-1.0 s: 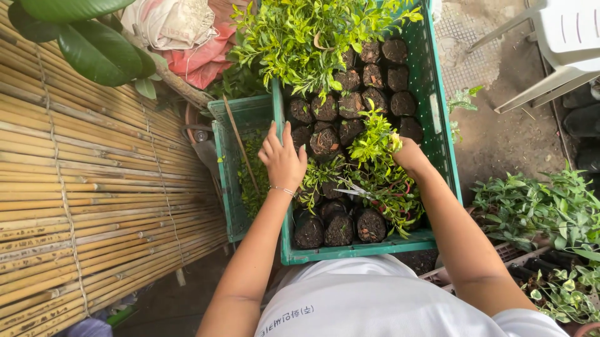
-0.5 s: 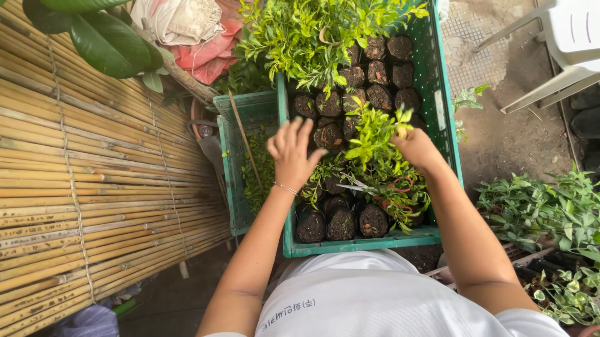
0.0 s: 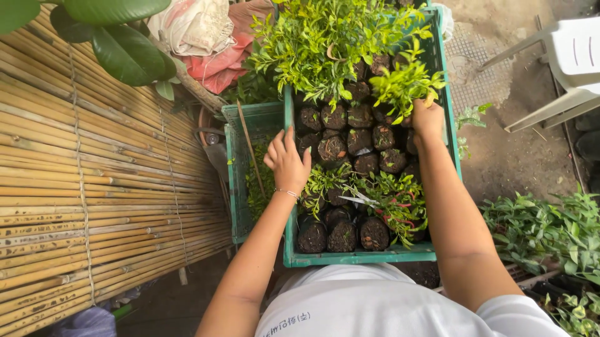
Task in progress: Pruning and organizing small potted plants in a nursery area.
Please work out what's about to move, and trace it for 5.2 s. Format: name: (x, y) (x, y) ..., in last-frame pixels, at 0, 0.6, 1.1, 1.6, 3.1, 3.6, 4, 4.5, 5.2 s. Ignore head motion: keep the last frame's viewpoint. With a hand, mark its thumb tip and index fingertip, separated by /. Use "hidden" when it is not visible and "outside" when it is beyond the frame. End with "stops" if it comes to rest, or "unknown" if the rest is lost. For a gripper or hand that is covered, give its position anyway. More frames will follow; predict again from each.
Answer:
red-handled scissors: (374, 203) (374, 203) (374, 203) (374, 203) (374, 203) (374, 203) (387, 200) (440, 224) (431, 188)
leafy branch cutting: (333, 182) (333, 182) (356, 189) (358, 180) (358, 168) (333, 183) (341, 183) (345, 164) (380, 178)
short wooden stick: (429, 99) (412, 109) (393, 186) (403, 196) hidden (395, 174) (391, 177) stops
left hand: (308, 151)/(289, 128) (313, 147)/(305, 133) (337, 183)/(337, 179) (335, 188)/(331, 181) (318, 177)/(311, 181) (295, 198)/(290, 196) (300, 203)/(311, 190) (305, 194)/(312, 179) (329, 211)/(342, 193)
right hand: (413, 101)/(410, 106) (403, 113)/(401, 115) (389, 193)/(389, 183) (408, 191)/(406, 187) (404, 208)/(404, 196) (397, 165)/(392, 152) (407, 193)/(402, 186) (483, 241)/(476, 225) (406, 200)/(409, 169)

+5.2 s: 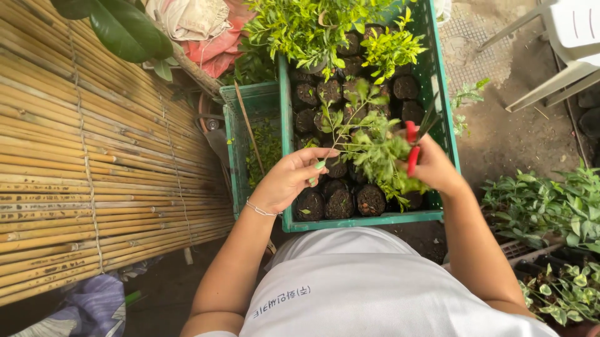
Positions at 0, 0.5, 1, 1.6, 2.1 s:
red-handled scissors: (414, 140) (402, 138) (443, 148) (349, 177) (356, 180)
leafy branch cutting: (367, 136) (305, 74) (245, 89) (337, 97) (352, 125)
left hand: (321, 168)/(333, 152) (288, 139)/(290, 128) (278, 129)/(278, 129) (319, 155)/(324, 158) (344, 172)/(341, 175)
right hand: (396, 165)/(398, 135) (427, 171)/(431, 144) (411, 193)/(416, 147) (365, 219)/(355, 197) (364, 214)/(359, 199)

